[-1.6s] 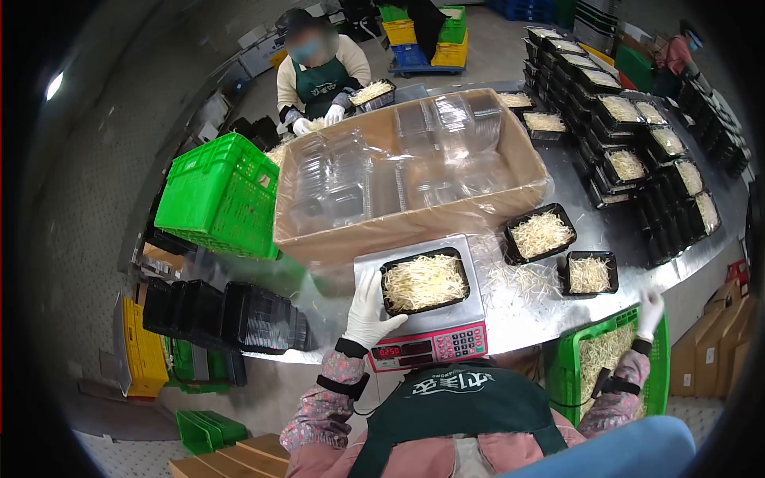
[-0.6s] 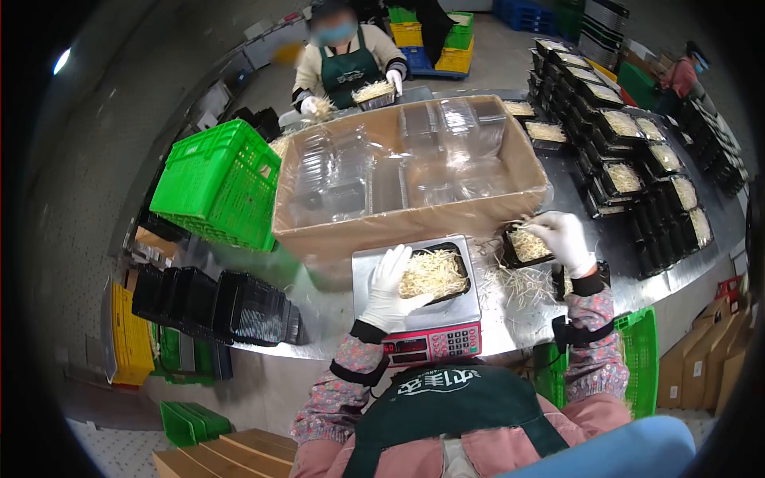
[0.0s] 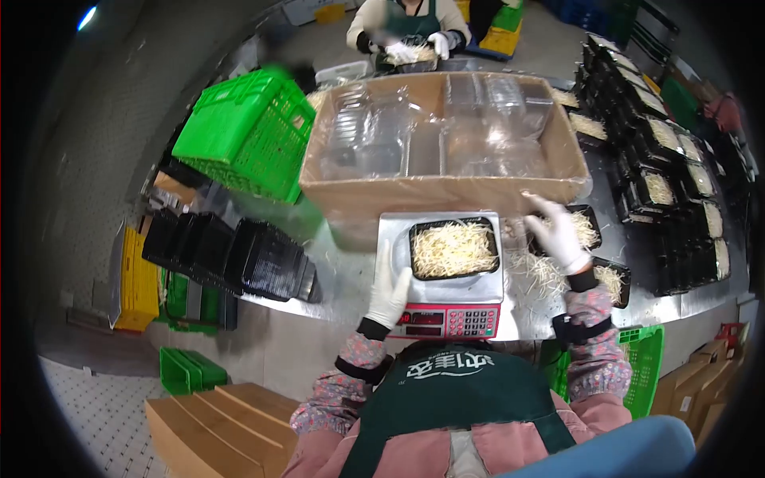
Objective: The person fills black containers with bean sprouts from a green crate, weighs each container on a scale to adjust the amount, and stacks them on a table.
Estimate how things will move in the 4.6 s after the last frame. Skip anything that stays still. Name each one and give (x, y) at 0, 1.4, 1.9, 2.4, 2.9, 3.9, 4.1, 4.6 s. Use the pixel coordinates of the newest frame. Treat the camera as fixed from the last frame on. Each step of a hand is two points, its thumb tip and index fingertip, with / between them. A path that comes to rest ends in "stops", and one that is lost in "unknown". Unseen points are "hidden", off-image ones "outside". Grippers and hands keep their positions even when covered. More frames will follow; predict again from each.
clear plastic lid: hidden (479, 155) (456, 208) (337, 229) (333, 232) (458, 240) (455, 245) (452, 251)
left hand: (408, 271)/(385, 242) (379, 276)/(374, 255) (396, 234)/(393, 211) (314, 261)/(305, 248) (310, 268)/(302, 255) (429, 259)/(420, 227) (416, 228)/(412, 212) (416, 235)/(415, 231)
right hand: (530, 224)/(533, 201) (488, 149)/(493, 147) (512, 211)/(506, 199) (436, 242)/(436, 240) (441, 237)/(443, 233) (500, 245)/(505, 223) (487, 223)/(493, 215) (481, 224)/(483, 228)

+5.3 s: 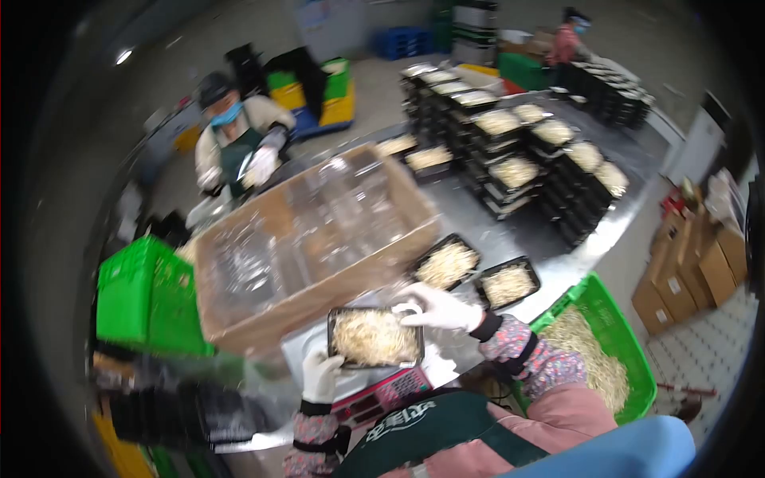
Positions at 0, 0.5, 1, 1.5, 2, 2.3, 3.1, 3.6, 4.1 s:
black tray of bean sprouts: (374, 337) (521, 153) stops
clear plastic lid: (374, 335) (521, 150) stops
black tray of bean sprouts: (446, 265) (446, 265) (446, 265) (449, 265) (339, 346) (337, 352) (345, 339) (338, 340) (338, 340)
left hand: (341, 356)/(334, 351) (362, 318)/(361, 305) (406, 309)/(398, 299) (436, 292)/(428, 288) (321, 378)/(315, 371) (311, 382)/(296, 372) (336, 348)/(329, 318) (492, 363)/(501, 342) (487, 409)/(497, 404)
right hand: (403, 319)/(404, 305) (529, 161)/(537, 161) (546, 170)/(542, 175) (494, 256)/(491, 255) (365, 298)/(363, 296) (378, 304)/(371, 286) (391, 362)/(394, 331) (614, 372)/(619, 369) (590, 322)/(589, 314)

